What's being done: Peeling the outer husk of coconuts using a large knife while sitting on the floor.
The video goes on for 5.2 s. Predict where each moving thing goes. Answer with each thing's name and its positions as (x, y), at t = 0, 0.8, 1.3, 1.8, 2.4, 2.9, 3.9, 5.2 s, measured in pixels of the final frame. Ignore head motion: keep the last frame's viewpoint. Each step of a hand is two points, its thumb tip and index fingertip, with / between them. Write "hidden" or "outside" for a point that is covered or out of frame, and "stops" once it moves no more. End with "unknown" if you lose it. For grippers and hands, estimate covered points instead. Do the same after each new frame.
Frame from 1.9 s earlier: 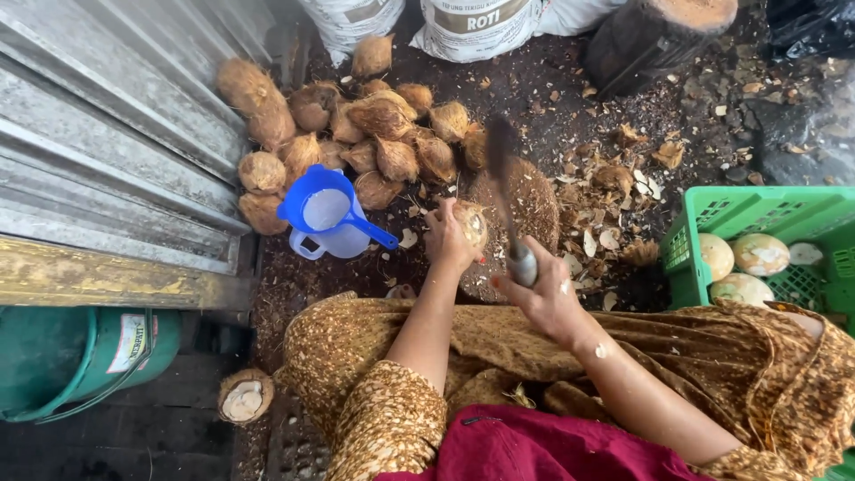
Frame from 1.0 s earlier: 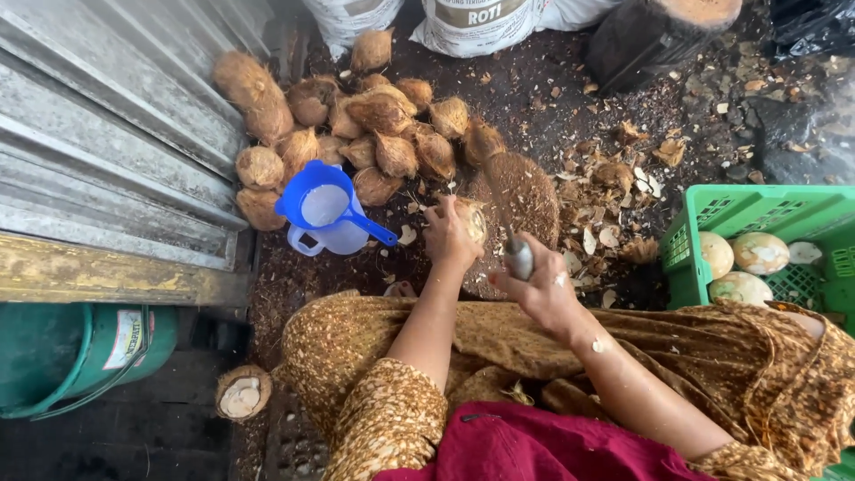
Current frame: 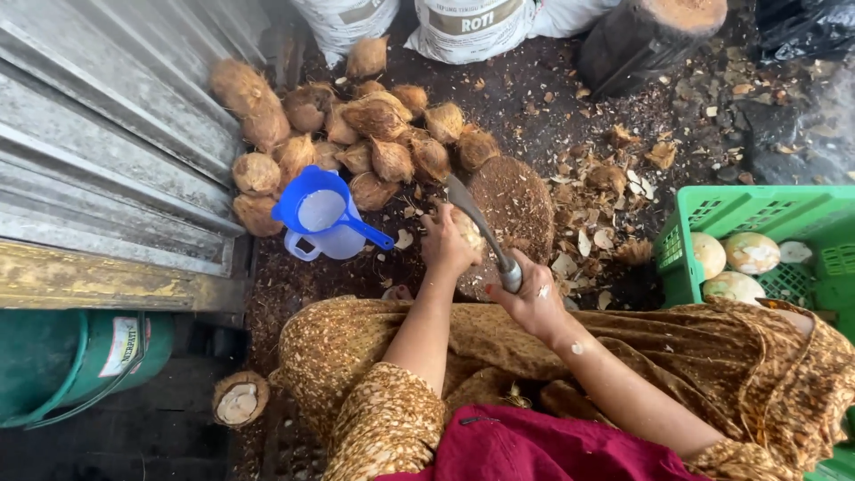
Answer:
large curved knife: (488, 234) (499, 242) (499, 245) (492, 240) (499, 236) (497, 240) (500, 247) (507, 243)
partly peeled coconut: (465, 234) (465, 232) (457, 243) (446, 254) (444, 260) (443, 258) (447, 253) (458, 244)
left hand: (479, 260)/(452, 211) (474, 268)/(457, 211) (449, 257)/(437, 215) (431, 281)/(426, 225) (429, 294)/(426, 228) (460, 291)/(418, 229) (469, 286)/(427, 228) (479, 270)/(441, 227)
right hand: (491, 291)/(500, 280) (499, 306)/(513, 298) (501, 299)/(515, 294) (497, 296)/(517, 289) (524, 302)/(505, 293) (500, 298)/(520, 288) (525, 314)/(502, 300) (504, 303)/(512, 298)

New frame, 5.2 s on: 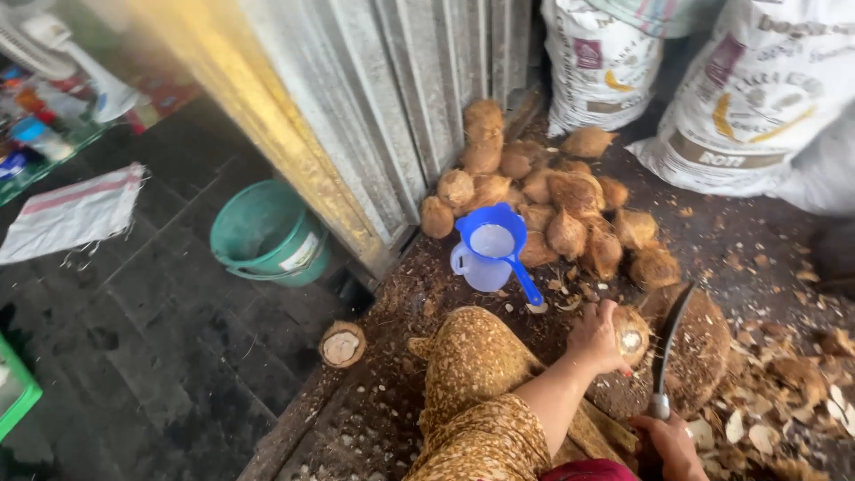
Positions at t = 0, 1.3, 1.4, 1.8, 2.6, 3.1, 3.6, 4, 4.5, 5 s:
large curved knife: (664, 365) (644, 345) (641, 343) (624, 339) (623, 340) stops
partly peeled coconut: (625, 335) (628, 326) (621, 328) (607, 330) (600, 334) stops
left hand: (635, 371)/(614, 310) (637, 349)/(625, 299) (633, 346)/(616, 305) (603, 363)/(587, 303) (594, 374)/(579, 302) stops
right hand: (630, 419)/(641, 421) (616, 411)/(630, 406) (617, 410)/(632, 416) (608, 411)/(626, 403) (604, 410)/(619, 406) (598, 405)/(615, 406) (598, 404)/(613, 404) (598, 404)/(613, 401) stops

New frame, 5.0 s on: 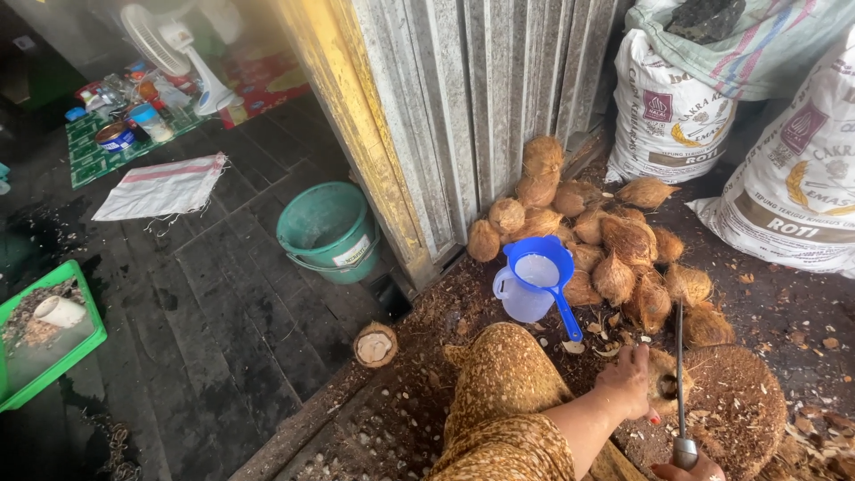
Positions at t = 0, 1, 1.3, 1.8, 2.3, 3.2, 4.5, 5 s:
large curved knife: (680, 394) (682, 397) (681, 394) (680, 394) (682, 396) (685, 397) (709, 401) (693, 409)
right hand: (647, 465)/(660, 460) (648, 464)/(667, 460) (649, 465)/(665, 460) (651, 465)/(670, 465) (654, 466)/(668, 472) (655, 468)/(669, 470) (666, 461)/(679, 456) (650, 464)/(663, 472)

